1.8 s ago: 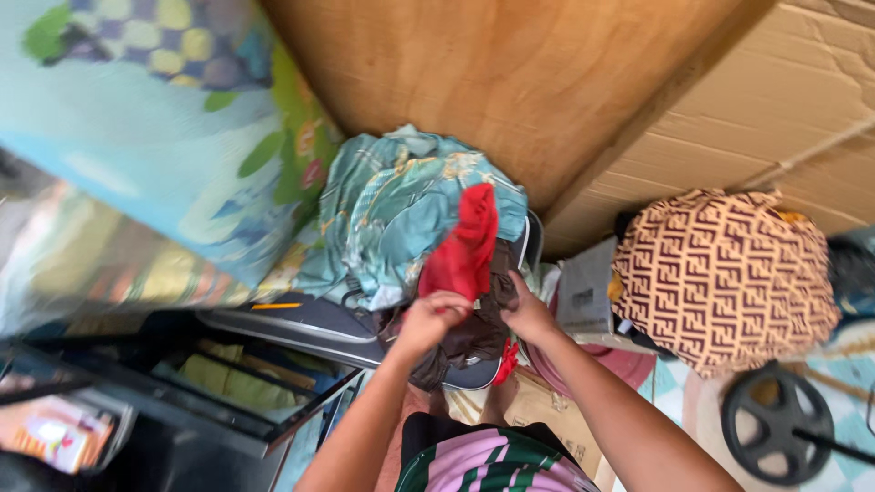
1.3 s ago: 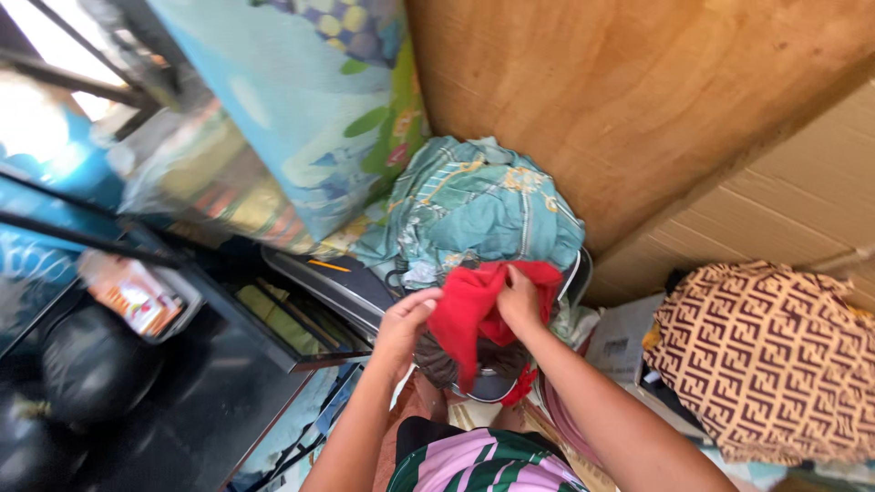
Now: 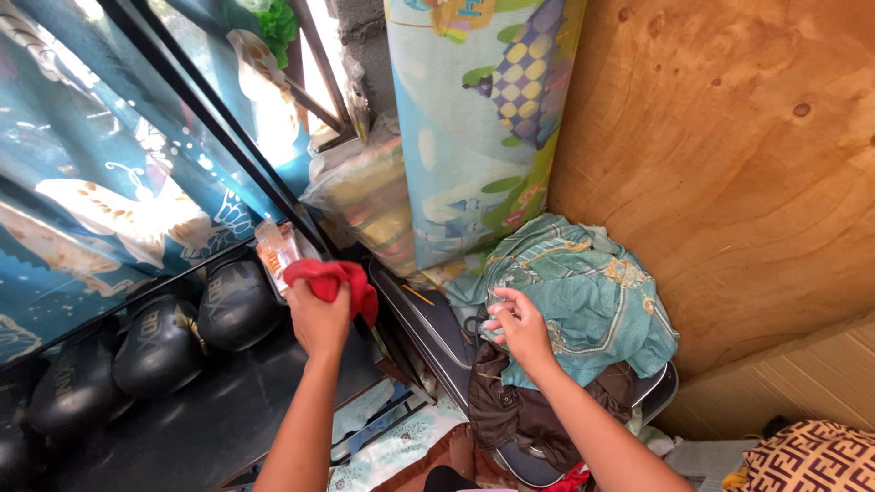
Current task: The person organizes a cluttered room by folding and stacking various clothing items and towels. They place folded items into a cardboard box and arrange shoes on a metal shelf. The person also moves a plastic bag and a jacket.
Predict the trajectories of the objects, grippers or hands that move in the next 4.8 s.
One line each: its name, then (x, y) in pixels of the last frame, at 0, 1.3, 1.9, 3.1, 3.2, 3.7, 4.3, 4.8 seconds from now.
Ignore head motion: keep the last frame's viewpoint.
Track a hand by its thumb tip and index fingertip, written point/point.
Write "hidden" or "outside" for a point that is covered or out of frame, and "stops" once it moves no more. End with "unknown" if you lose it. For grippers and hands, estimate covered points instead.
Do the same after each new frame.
teal patterned sheet: (577, 294) (577, 294) (577, 294) (626, 265) (652, 271) (641, 292) (590, 276) (590, 276)
dark brown jacket: (533, 407) (533, 407) (555, 378) (581, 375) (575, 377) (575, 371) (560, 350) (604, 372)
left hand: (346, 282)/(312, 280) (488, 337)/(480, 333) (519, 345)/(516, 346) (534, 396)/(528, 391) (516, 388)/(511, 381) (499, 318)/(495, 320) (506, 275)/(499, 276) (531, 393)/(547, 389)
right hand: (498, 309)/(495, 293) (599, 377)/(602, 371) (617, 396)/(617, 390) (787, 320)/(768, 306) (842, 325)/(833, 311) (735, 358)/(768, 354) (586, 384)/(605, 385) (680, 314)/(666, 309)

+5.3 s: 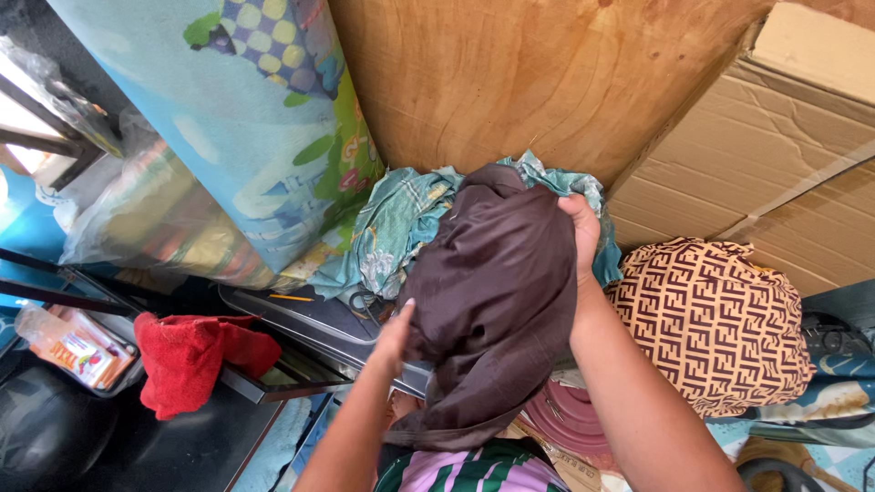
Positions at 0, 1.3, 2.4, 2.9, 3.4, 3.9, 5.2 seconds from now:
dark brown jacket: (492, 301) (430, 336) (456, 313) (454, 309) (450, 318) (470, 330) (497, 312)
black plastic hanger: (364, 305) hidden (378, 308) (396, 308) (379, 295) (330, 325) (526, 119)
left hand: (410, 301)/(415, 324) (458, 391)/(460, 375) (369, 300)/(363, 300) (387, 293)/(384, 291) (365, 251)/(365, 266) (354, 266)/(342, 269) (461, 301)/(430, 237)
right hand: (564, 200)/(535, 196) (457, 307)/(459, 263) (521, 292)/(527, 284) (498, 285)/(505, 276) (488, 291)/(496, 279) (484, 271)/(486, 263) (552, 181)/(545, 215)

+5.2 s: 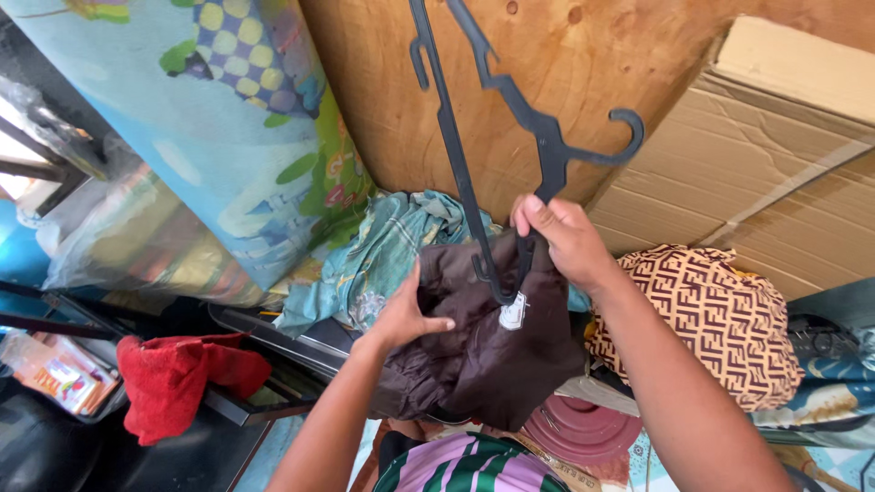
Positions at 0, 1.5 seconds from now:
dark brown jacket: (485, 335) (456, 314)
black plastic hanger: (506, 137) (515, 235)
left hand: (450, 322)/(417, 257) (463, 335)/(452, 302)
right hand: (533, 202)/(529, 235) (512, 246)/(525, 242)

